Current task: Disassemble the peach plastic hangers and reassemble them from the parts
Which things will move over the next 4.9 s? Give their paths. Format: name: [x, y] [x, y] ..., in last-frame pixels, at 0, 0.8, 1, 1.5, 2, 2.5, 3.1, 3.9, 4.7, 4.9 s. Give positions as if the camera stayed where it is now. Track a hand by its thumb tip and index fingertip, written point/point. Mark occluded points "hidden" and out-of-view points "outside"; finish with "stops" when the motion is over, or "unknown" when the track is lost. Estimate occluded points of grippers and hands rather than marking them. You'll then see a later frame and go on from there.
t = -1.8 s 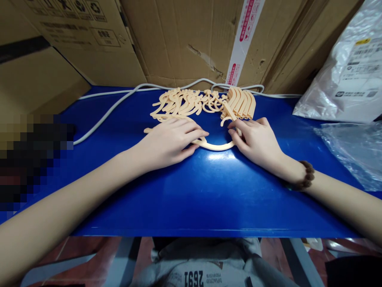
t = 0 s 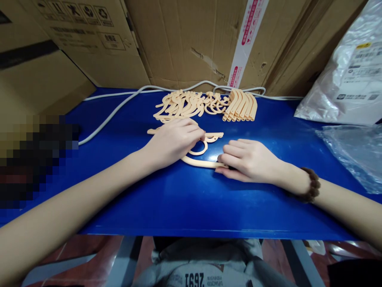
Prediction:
peach folding plastic hanger: [199, 150] [198, 149] [198, 149] [198, 149] [198, 149] [198, 149] [198, 149] [198, 149] [198, 149] [211, 155]
peach curved hanger clip piece: hidden hidden hidden [170, 104] [185, 84] [229, 138] [235, 124] [232, 129] [243, 131] [239, 131]
left hand: [200, 136]/[201, 141] [176, 111]/[173, 115] [180, 114]/[169, 117] [176, 115]/[170, 118] [182, 106]/[179, 113] [219, 159]/[211, 164] [217, 169]/[217, 158] [173, 131]/[181, 123] [200, 149]/[211, 138] [213, 166]/[213, 158]
right hand: [216, 167]/[225, 163] [218, 162]/[219, 156] [220, 158]/[220, 155] [220, 158]/[219, 154] [234, 146]/[218, 146] [227, 147]/[219, 128] [235, 132]/[232, 122] [235, 133]/[226, 125] [236, 131]/[229, 136] [231, 132]/[229, 132]

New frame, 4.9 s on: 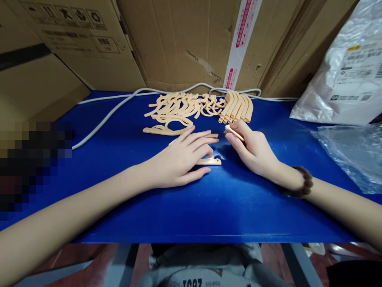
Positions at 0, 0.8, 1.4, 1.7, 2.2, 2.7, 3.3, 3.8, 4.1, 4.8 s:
peach folding plastic hanger: [207, 157] [204, 143] [206, 147] [207, 148] [207, 149] [208, 151] stops
peach curved hanger clip piece: [235, 133] [223, 142] [226, 146] [225, 148] hidden hidden [225, 154] [226, 155] stops
left hand: [209, 169]/[209, 161] [208, 150]/[199, 153] [209, 155]/[210, 153] [209, 156]/[211, 153] [208, 156]/[209, 154] [209, 159]/[208, 159] stops
right hand: [227, 135]/[225, 134] [224, 141]/[222, 147] [220, 152]/[221, 151] [220, 153]/[221, 147] [219, 153]/[224, 149] [220, 157]/[224, 147] [219, 158]/[234, 156] [219, 159]/[234, 158] [219, 159]/[236, 159] [219, 157]/[238, 159]

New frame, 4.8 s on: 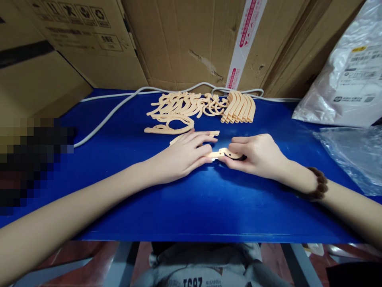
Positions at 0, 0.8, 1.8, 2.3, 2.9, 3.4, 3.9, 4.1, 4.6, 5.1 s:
peach folding plastic hanger: [212, 152] [211, 152] [212, 152] [213, 154] [215, 162] [201, 167] [205, 159] stops
peach curved hanger clip piece: [230, 154] [230, 152] [230, 153] [232, 156] [234, 167] [234, 184] [228, 149] [219, 149] [208, 167] hidden
left hand: [212, 159]/[210, 159] [212, 158]/[213, 155] [212, 158]/[213, 157] [213, 160]/[211, 161] [214, 171]/[213, 167] [204, 157]/[212, 149] [206, 153]/[213, 138] [207, 152]/[213, 138] [207, 155]/[210, 145] [211, 162]/[212, 147]
right hand: [221, 157]/[240, 160] [221, 154]/[239, 161] [224, 156]/[237, 159] [222, 158]/[238, 159] [223, 172]/[239, 171] [219, 205]/[237, 185] [217, 182]/[226, 156] [218, 177]/[224, 155] [216, 178]/[212, 169] [222, 168]/[216, 166]

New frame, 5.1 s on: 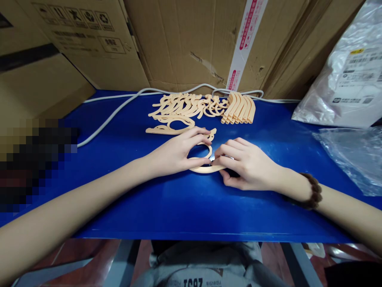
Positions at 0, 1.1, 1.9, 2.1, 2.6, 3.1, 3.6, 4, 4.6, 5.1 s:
peach folding plastic hanger: [206, 158] [210, 155] [216, 161] [215, 163] [209, 157] [210, 155] [197, 136] [175, 119] [175, 122] [175, 122]
left hand: [211, 162]/[212, 148] [200, 147]/[215, 142] [199, 157]/[215, 135] [197, 159]/[214, 135] [203, 169]/[214, 135] [212, 172]/[217, 132] [197, 149]/[205, 105] [179, 130]/[172, 87] [173, 133]/[176, 95] [172, 133]/[179, 95]
right hand: [222, 168]/[216, 166] [229, 154]/[226, 158] [216, 171]/[224, 151] [217, 180]/[221, 151] [225, 171]/[214, 158] [222, 159]/[223, 153] [231, 137]/[232, 139] [223, 151]/[220, 148] [223, 152]/[218, 149] [223, 153]/[217, 149]

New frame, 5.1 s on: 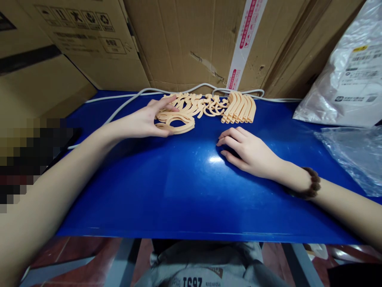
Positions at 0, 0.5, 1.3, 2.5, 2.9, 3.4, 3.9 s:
left hand: [173, 132]/[179, 95] [175, 131]/[177, 94] [156, 133]/[158, 100] [156, 134]/[159, 102] [156, 134]/[158, 102] [156, 135]/[159, 101] [203, 152]/[214, 142]

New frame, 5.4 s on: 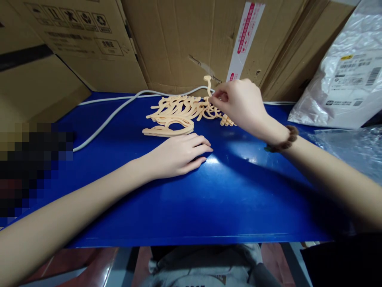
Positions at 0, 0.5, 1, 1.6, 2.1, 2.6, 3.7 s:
peach plastic hanger hook: [209, 88] [217, 155] [218, 161] [219, 161] [219, 141] [215, 131] [221, 132]
peach curved hanger arm: hidden hidden [250, 113] [249, 114] [257, 117] [212, 153] [207, 148]
left hand: [206, 158]/[212, 152] [207, 153]/[212, 147] [209, 159]/[205, 157] [208, 158]/[204, 159] [205, 145]/[200, 144] [202, 142]/[198, 143] [210, 154]/[206, 145]
right hand: [214, 98]/[216, 103] [227, 160]/[229, 159] [231, 157]/[230, 156] [248, 126]/[245, 113] [261, 129]/[250, 125] [219, 187]/[211, 183] [219, 132]/[217, 126]

